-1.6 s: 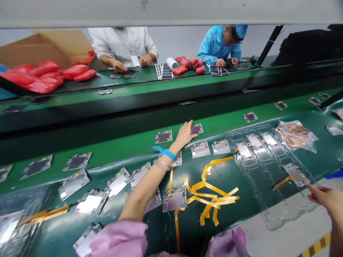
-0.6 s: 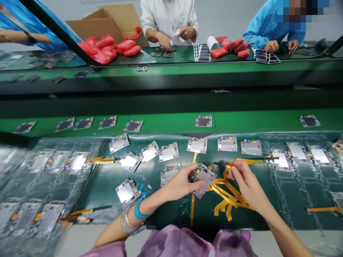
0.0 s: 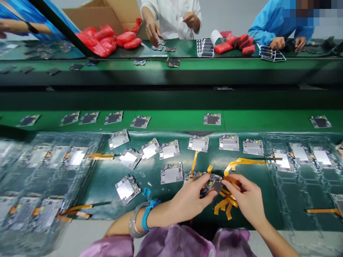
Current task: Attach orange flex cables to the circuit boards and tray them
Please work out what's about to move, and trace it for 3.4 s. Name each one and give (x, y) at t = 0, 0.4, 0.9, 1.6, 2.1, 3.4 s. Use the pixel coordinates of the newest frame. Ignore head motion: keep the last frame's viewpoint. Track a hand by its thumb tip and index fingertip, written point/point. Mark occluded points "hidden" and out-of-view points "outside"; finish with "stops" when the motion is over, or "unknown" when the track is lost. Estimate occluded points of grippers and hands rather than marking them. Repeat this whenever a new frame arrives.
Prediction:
circuit board with silver shield: (213, 186) (213, 187) (210, 186) (207, 191) stops
orange flex cable: (232, 181) (232, 181) (228, 184) (227, 187) (226, 186) (229, 190)
left hand: (214, 192)/(210, 193) (215, 193)/(210, 195) (222, 184)/(214, 185) (218, 193)/(216, 192) (218, 192)/(216, 192) (219, 194)/(217, 193)
right hand: (224, 181)/(225, 183) (223, 181)/(225, 183) (243, 185)/(229, 185) (226, 189)/(226, 195) (225, 190)/(225, 196) (222, 193)/(223, 198)

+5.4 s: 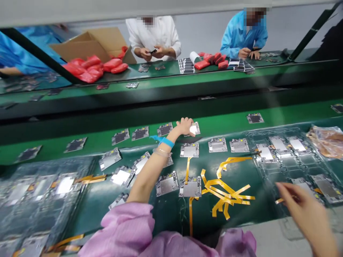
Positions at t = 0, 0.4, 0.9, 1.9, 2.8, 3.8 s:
circuit board with silver shield: (193, 129) (186, 141) (190, 179) (186, 192) (187, 195) (212, 188)
orange flex cable: hidden (208, 182) (218, 172) (215, 186) (213, 186) (229, 182)
left hand: (195, 135)/(194, 125) (192, 141)/(187, 141) (198, 177)/(196, 178) (207, 191)/(201, 194) (207, 197)/(204, 198) (215, 185)/(215, 188)
right hand: (264, 186)/(265, 185) (210, 182)/(210, 184) (214, 174)/(215, 170) (211, 187)/(218, 198) (209, 195)/(215, 205) (226, 195)/(222, 189)

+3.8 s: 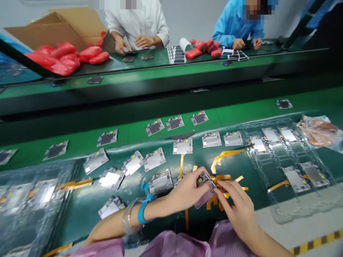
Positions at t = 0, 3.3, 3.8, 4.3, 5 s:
circuit board with silver shield: (205, 188) hidden hidden hidden (282, 182)
left hand: (209, 183)/(210, 185) outside/(323, 154) (293, 198)/(288, 169) (270, 137)/(269, 138) (254, 114)/(255, 114)
right hand: (221, 192)/(217, 186) outside outside outside outside

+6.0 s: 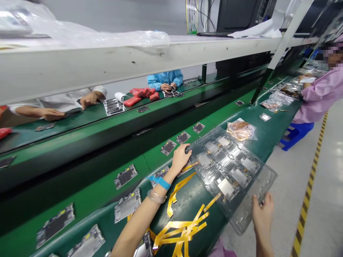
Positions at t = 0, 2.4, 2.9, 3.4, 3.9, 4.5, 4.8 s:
circuit board with silver shield: (126, 176) (151, 154) outside outside outside stops
circuit board with silver shield: (168, 147) (173, 139) (163, 170) (151, 212) outside outside outside
clear plastic tray: (232, 171) (206, 177) stops
left hand: (190, 151)/(191, 145) (146, 154)/(146, 153) outside outside outside outside outside
right hand: (254, 193)/(268, 189) (207, 130)/(210, 126) unknown

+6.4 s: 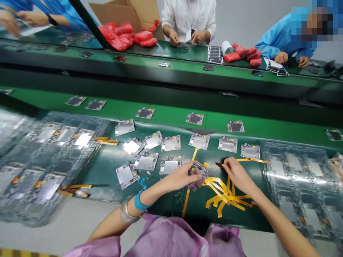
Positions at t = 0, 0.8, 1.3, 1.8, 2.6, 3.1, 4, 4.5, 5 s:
circuit board with silver shield: (198, 175) (206, 179) (202, 192) (201, 195) (209, 178) (275, 162) (324, 169) (317, 172) (294, 164)
circuit board with silver shield: (195, 119) (195, 119) (195, 119) (195, 119) (195, 119) (195, 119) (250, 125) (260, 123) (207, 156)
orange flex cable: (229, 178) (225, 179) (226, 191) (225, 193) (236, 178) (263, 181) (298, 169) (294, 167) (298, 166)
left hand: (200, 178)/(202, 174) (217, 179)/(214, 179) (215, 194)/(210, 196) (214, 198)/(211, 201) (223, 181)/(217, 183) (232, 162)/(232, 157) (241, 124)/(239, 118) (252, 123)/(249, 119) (203, 156)/(202, 147)
right hand: (225, 164)/(225, 168) (225, 175)/(222, 174) (220, 185)/(223, 192) (216, 196)/(219, 203) (231, 187)/(228, 177) (289, 172)/(286, 177) (331, 175)/(328, 176) (339, 172)/(334, 174) (232, 172)/(231, 170)

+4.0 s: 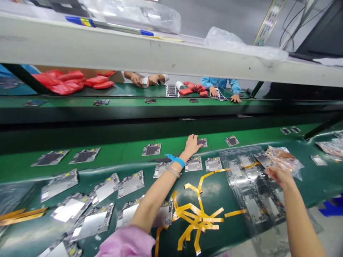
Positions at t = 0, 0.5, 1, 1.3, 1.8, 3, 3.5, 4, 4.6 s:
circuit board with silver shield: (264, 160) (261, 164) (245, 163) stops
circuit board with silver shield: (201, 143) (203, 139) (164, 187) (170, 218) (174, 219) (178, 233) (175, 241) (175, 242) (174, 226)
orange flex cable: (195, 191) (195, 191) (198, 191) (201, 196) (197, 198) (194, 229) (189, 223) (190, 224) (190, 213)
left hand: (200, 142)/(198, 137) (206, 140)/(204, 137) (162, 186)/(163, 177) (162, 214)/(164, 207) (162, 214)/(165, 205) (166, 224)/(163, 226) (165, 228)/(161, 232) (167, 228)/(164, 233) (177, 215)/(173, 219)
right hand: (267, 163)/(267, 164) (269, 159)/(269, 162) (199, 190)/(199, 189) (190, 187)/(191, 189) (186, 186)/(188, 188) (173, 217)/(180, 229) (170, 224)/(175, 234) (170, 227)/(175, 237) (184, 216)/(181, 207)

